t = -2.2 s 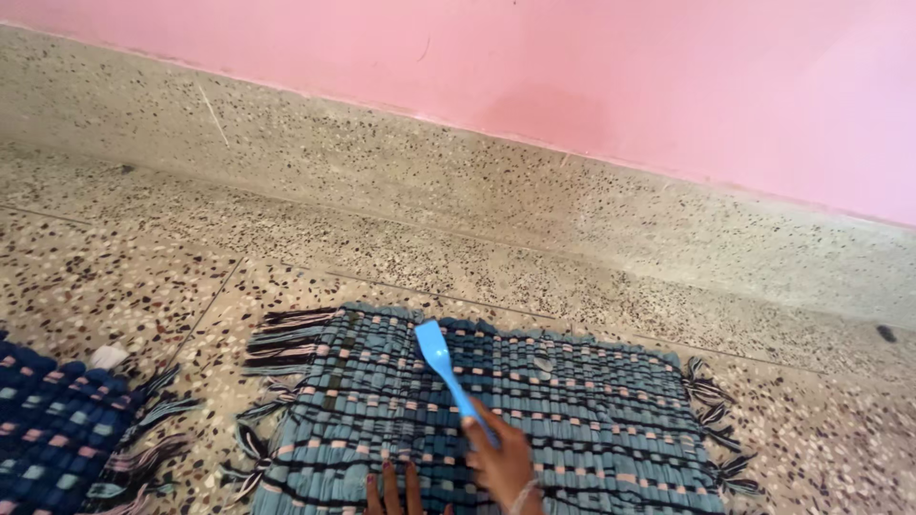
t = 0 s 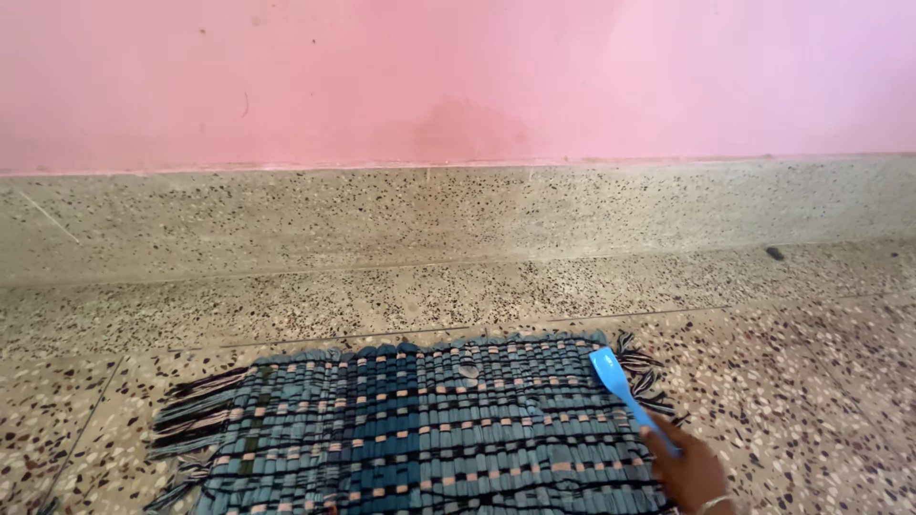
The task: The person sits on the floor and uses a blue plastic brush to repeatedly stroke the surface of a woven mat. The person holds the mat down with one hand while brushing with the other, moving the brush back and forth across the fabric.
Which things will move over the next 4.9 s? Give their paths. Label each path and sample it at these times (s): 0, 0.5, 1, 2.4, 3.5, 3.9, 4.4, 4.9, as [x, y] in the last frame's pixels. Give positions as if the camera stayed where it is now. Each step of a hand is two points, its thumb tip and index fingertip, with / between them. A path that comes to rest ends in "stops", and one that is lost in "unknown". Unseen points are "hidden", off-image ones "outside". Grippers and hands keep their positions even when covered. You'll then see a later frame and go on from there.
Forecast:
blue plastic brush: [630, 399] [569, 400] [552, 415] [455, 460] outside outside outside outside
right hand: [642, 436]/[642, 422] [611, 434]/[604, 420] [584, 459]/[582, 441] outside/[476, 488] outside outside outside outside

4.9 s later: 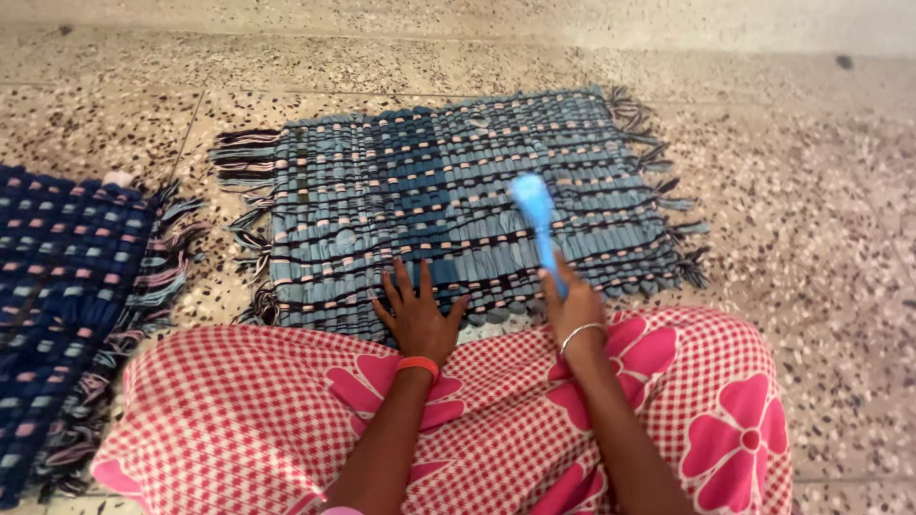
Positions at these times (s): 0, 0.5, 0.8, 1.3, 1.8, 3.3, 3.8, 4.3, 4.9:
blue plastic brush: [542, 236] [483, 253] [517, 244] [508, 245] [508, 248] [507, 258] [507, 261] [545, 240] [553, 233]
left hand: [467, 297]/[422, 261] [475, 301]/[424, 264] [475, 301]/[427, 265] [474, 305]/[425, 273] [463, 285]/[412, 256] [468, 279]/[421, 245] [458, 260]/[410, 231] [425, 274]/[371, 248] [480, 287]/[440, 240]
right hand: [540, 275]/[551, 256] [495, 298]/[503, 272] [517, 281]/[528, 259] [514, 281]/[520, 261] [526, 281]/[529, 263] [535, 292]/[537, 270] [536, 295]/[540, 266] [555, 282]/[561, 256] [561, 272]/[566, 248]

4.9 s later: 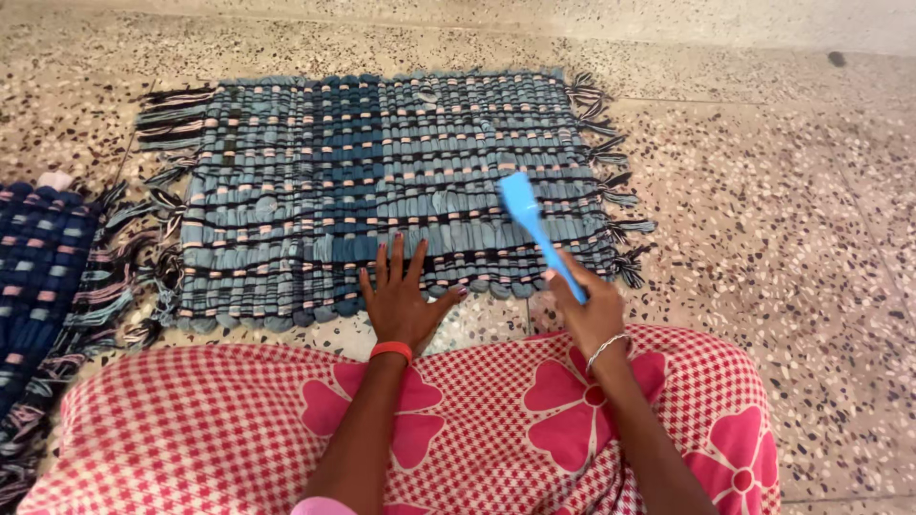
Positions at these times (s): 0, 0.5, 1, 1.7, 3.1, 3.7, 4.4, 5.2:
blue plastic brush: [541, 239] [581, 235] [569, 230] [585, 226] [583, 226] [554, 223] [512, 246] [498, 247]
light blue woven mat: [391, 183] [391, 183] [391, 183] [391, 183] [489, 178] [498, 189] [472, 180] [472, 180]
left hand: [464, 292]/[423, 243] [461, 289]/[418, 249] [460, 286]/[414, 249] [460, 274]/[416, 241] [446, 290]/[443, 256] [470, 303]/[461, 274] [474, 318]/[400, 267] [475, 316]/[401, 268]
right hand: [549, 279]/[555, 255] [578, 266]/[590, 246] [574, 265]/[584, 243] [581, 263]/[594, 245] [575, 261]/[592, 240] [553, 265]/[567, 241] [527, 288]/[536, 262] [522, 294]/[527, 269]

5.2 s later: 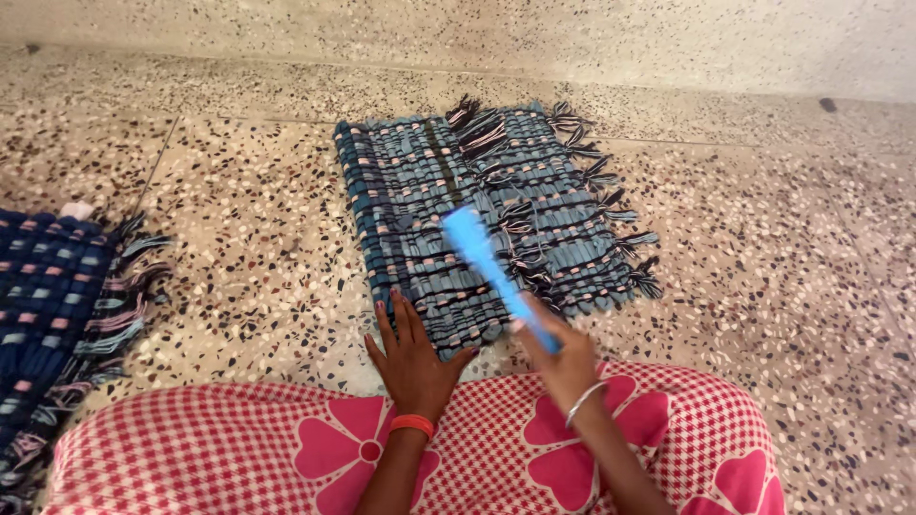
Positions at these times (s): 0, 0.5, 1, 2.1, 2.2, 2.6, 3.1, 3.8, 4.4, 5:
blue plastic brush: [499, 280] [511, 290] [512, 301] [535, 302] [584, 290] [574, 283] [499, 299] [478, 291] [456, 283] [476, 282]
left hand: [477, 350]/[402, 301] [477, 334]/[403, 288] [474, 323]/[401, 277] [469, 320]/[416, 272] [468, 322]/[416, 274] [461, 323]/[415, 278] [456, 362]/[424, 319] [446, 325]/[389, 299] [452, 333]/[403, 300] [441, 346]/[432, 323]
right hand: [525, 328]/[528, 302] [535, 338]/[540, 309] [535, 345]/[541, 316] [558, 348]/[562, 321] [583, 335]/[593, 308] [581, 316]/[594, 295] [522, 345]/[529, 318] [497, 333]/[505, 307] [478, 321]/[484, 291] [497, 316]/[505, 288]

